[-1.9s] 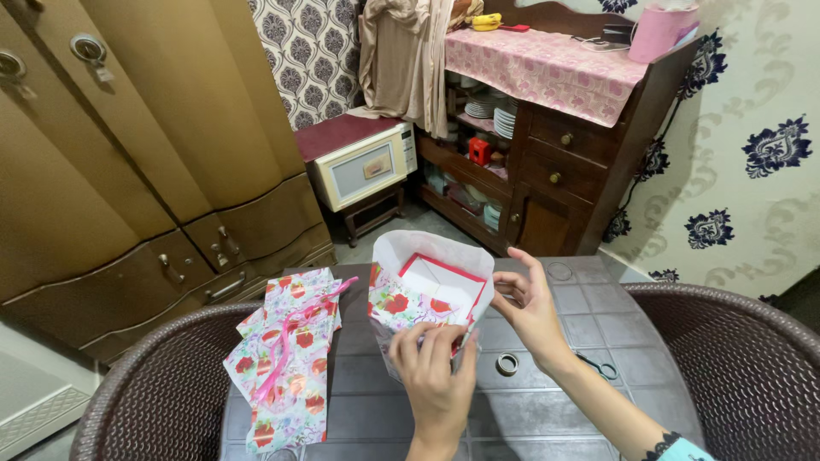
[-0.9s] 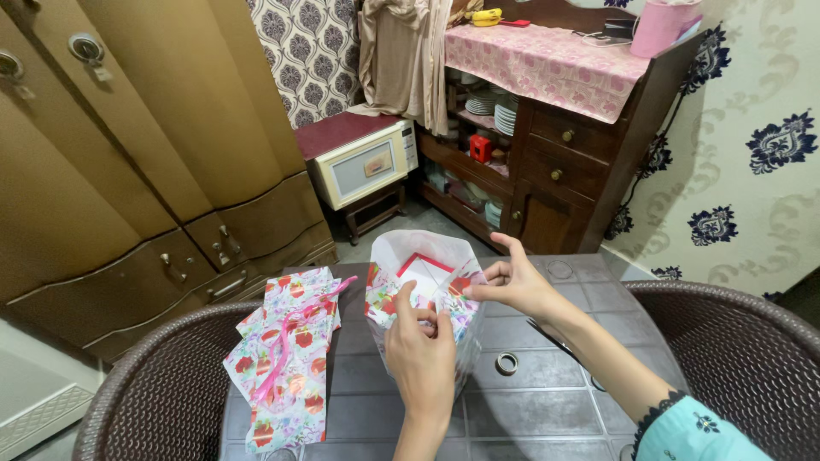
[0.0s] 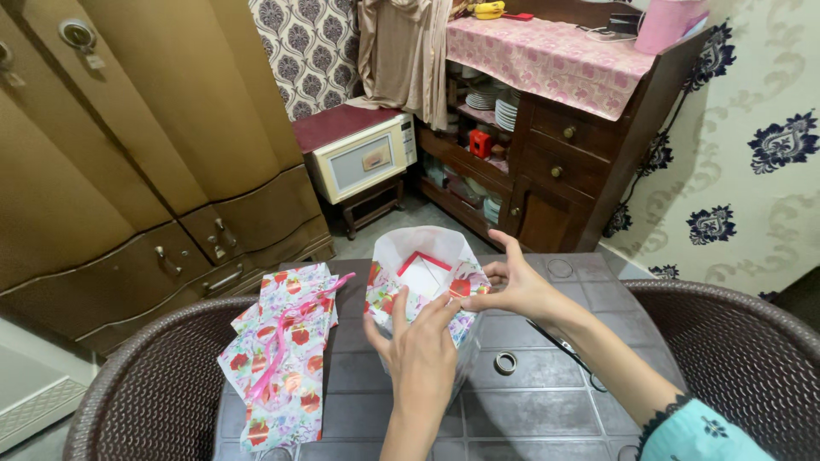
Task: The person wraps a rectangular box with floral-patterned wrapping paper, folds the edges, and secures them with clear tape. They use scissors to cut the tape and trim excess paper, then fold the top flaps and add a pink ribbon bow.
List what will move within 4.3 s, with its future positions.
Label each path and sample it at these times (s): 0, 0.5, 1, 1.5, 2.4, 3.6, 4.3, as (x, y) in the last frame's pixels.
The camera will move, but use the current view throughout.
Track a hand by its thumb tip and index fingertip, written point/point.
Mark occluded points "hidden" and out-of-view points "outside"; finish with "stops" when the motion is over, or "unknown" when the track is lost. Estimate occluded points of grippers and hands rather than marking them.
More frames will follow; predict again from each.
left hand: (443, 326)/(454, 299) (447, 320)/(454, 293) (446, 323)/(454, 294) (447, 316)/(427, 297) (447, 315)/(426, 300) (444, 321)/(439, 286) (505, 326)/(517, 304)
right hand: (468, 306)/(491, 235) (459, 274)/(492, 233) (474, 276)/(459, 282) (466, 267)/(459, 279) (447, 294)/(446, 284) (489, 274)/(490, 268) (546, 308)/(549, 301)

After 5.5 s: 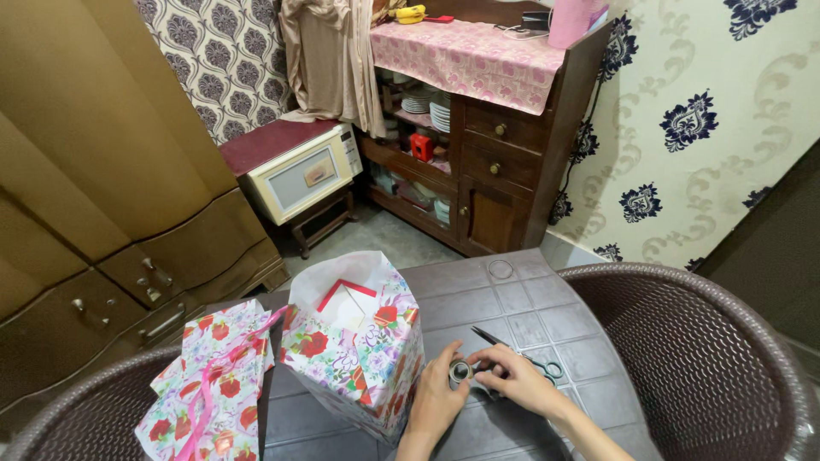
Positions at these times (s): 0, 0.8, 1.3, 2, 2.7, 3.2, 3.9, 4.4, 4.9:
small roll of clear tape: (460, 371) (466, 387) (466, 391) (471, 399) (461, 403) (462, 397) (470, 399) (480, 405) (484, 407)
green-handled scissors: (519, 357) (519, 357) (519, 357) (519, 357) (518, 356) (526, 361) (554, 398) stops
left hand: (466, 381)/(457, 342) (476, 395)/(462, 347) (474, 399)/(461, 345) (483, 393)/(478, 388) (470, 389)/(472, 376) (466, 384)/(469, 368) (479, 386)/(483, 368) (494, 397)/(499, 379) (499, 399)/(503, 379)
right hand: (480, 379)/(470, 364) (485, 384)/(478, 369) (482, 389)/(483, 384) (492, 381)/(497, 379) (539, 379)/(537, 352) (555, 381)/(551, 364) (591, 433)/(582, 409) (581, 432)/(577, 415) (581, 432)/(574, 416)

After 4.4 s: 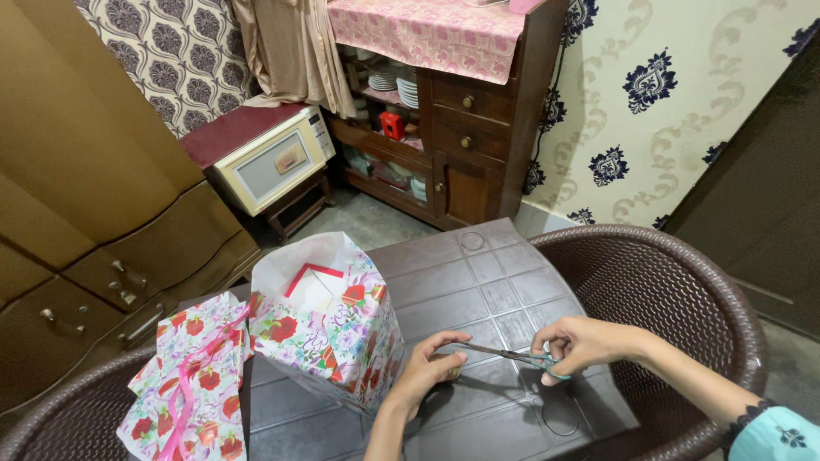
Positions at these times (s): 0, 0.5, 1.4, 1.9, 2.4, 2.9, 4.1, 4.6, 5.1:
small roll of clear tape: (452, 369) (456, 370) (449, 358) (445, 353) stops
green-handled scissors: (519, 357) (519, 356) (516, 338) (493, 340) stops
left hand: (465, 360)/(469, 342) (470, 361)/(474, 342) (467, 359)/(456, 325) (458, 363)/(462, 333) (458, 352)/(446, 314) (333, 335)/(265, 320) (298, 318)/(279, 284) (368, 369)/(329, 364) (342, 343)/(330, 358)
right hand: (547, 383)/(544, 368) (547, 383)/(541, 369) (542, 357)/(538, 342) (476, 348)/(467, 329) (459, 320)/(460, 312) (400, 292)/(402, 248) (387, 304)/(392, 239) (375, 302)/(379, 236) (363, 295)/(374, 233)

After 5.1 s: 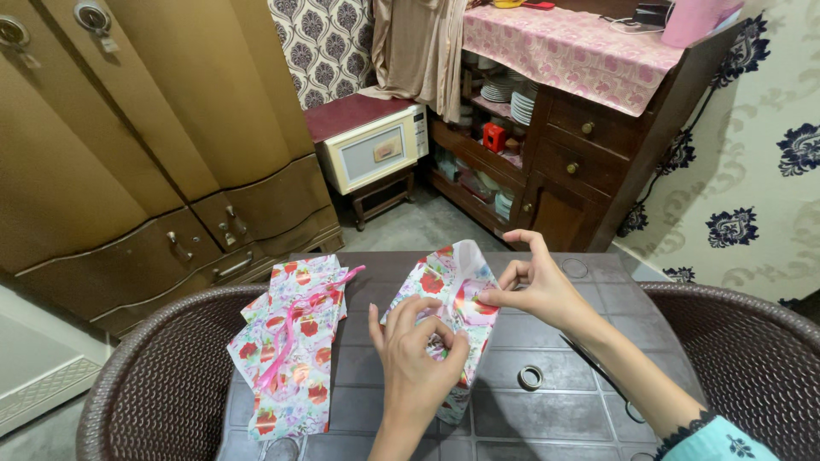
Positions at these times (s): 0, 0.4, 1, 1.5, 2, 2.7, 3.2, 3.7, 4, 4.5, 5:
left hand: (461, 337)/(446, 348) (453, 323)/(406, 285) (449, 324)/(382, 283) (448, 323)/(370, 283) (447, 322)/(366, 285) (451, 322)/(367, 285) (452, 322)/(370, 283) (454, 317)/(362, 281) (452, 313)/(360, 252) (450, 306)/(377, 255) (555, 318)/(552, 294)
right hand: (485, 297)/(504, 240) (481, 299)/(505, 240) (480, 293)/(510, 239) (493, 311)/(469, 285) (459, 294)/(457, 300) (458, 290)/(456, 303) (449, 317)/(452, 294) (444, 303)/(454, 269) (441, 302)/(454, 266) (451, 291)/(458, 268) (566, 288)/(568, 277)

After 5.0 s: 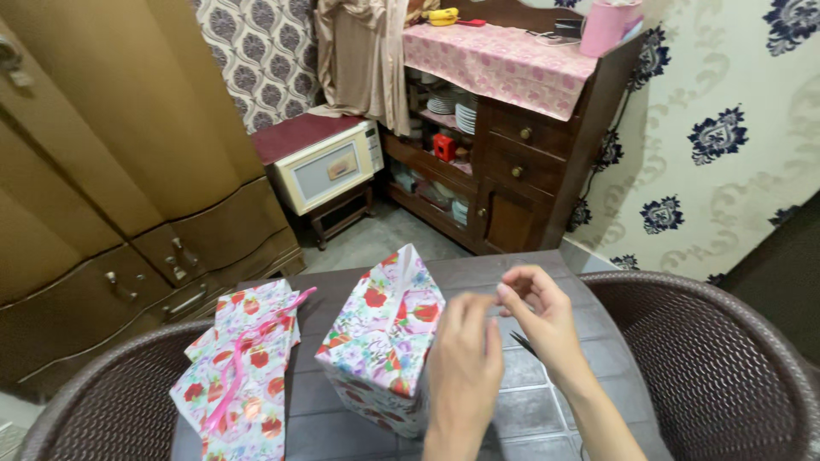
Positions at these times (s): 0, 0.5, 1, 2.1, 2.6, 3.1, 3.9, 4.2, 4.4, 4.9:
small roll of clear tape: (486, 381) (486, 381) (487, 374) (510, 370) (516, 358) (518, 366) (515, 370) (513, 362) (514, 365) (501, 374)
green-handled scissors: (524, 343) (524, 343) (524, 343) (524, 343) (524, 343) (524, 343) (524, 343) (579, 373) (571, 371) (578, 387)
left hand: (490, 321)/(486, 299) (499, 368)/(484, 344) (500, 383)/(485, 360) (523, 382)/(508, 342) (532, 365)/(515, 336) (532, 376)/(521, 348) (532, 366)/(532, 352) (528, 366)/(526, 341) (529, 373)/(525, 344) (503, 360)/(513, 345)
right hand: (502, 291)/(504, 280) (521, 344)/(519, 337) (513, 359)/(503, 350) (528, 372)/(526, 367) (531, 363)/(535, 342) (531, 358)/(531, 353) (544, 349)/(537, 323) (578, 393)/(578, 362) (580, 398)/(580, 377) (607, 407)/(594, 388)

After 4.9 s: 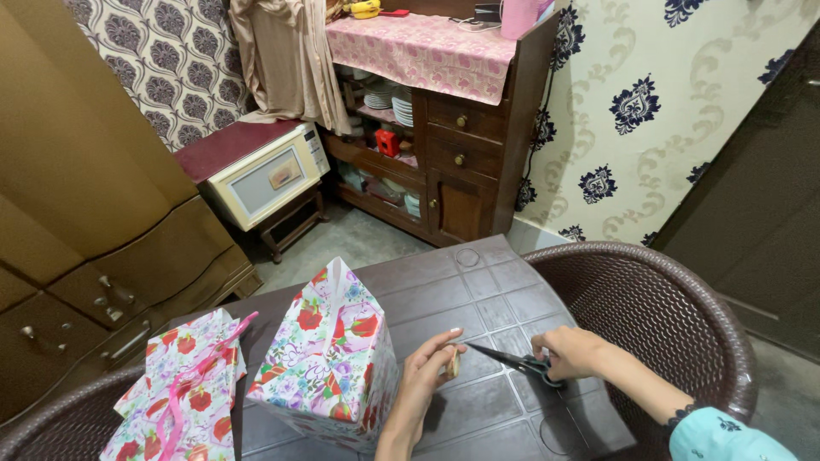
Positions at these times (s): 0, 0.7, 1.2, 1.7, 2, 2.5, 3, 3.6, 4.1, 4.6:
box wrapped in floral paper: (325, 357) (325, 357) (325, 357) (325, 357) (325, 357) (325, 357) (325, 357) (325, 357) (336, 351) (352, 356)
small roll of clear tape: (451, 364) (449, 365) (460, 374) (462, 377) (446, 377) (448, 378) (445, 379) stops
green-handled scissors: (521, 364) (523, 363) (517, 364) (521, 362) (519, 350) (506, 353) (500, 363) stops
left hand: (450, 350)/(459, 333) (451, 360)/(458, 339) (461, 372)/(469, 348) (463, 377)/(464, 341) (452, 376)/(451, 337) (462, 382)/(464, 353) (477, 368)/(477, 334) (435, 337)/(426, 311) (328, 309)/(270, 263) (337, 318)/(298, 294)
right hand: (557, 373)/(545, 357) (564, 387)/(547, 363) (553, 392)/(537, 370) (554, 382)/(541, 365) (547, 368)/(538, 349) (522, 365)/(515, 349) (489, 341)/(486, 330) (444, 313)/(444, 305) (389, 312)/(399, 281) (378, 294)/(380, 267)

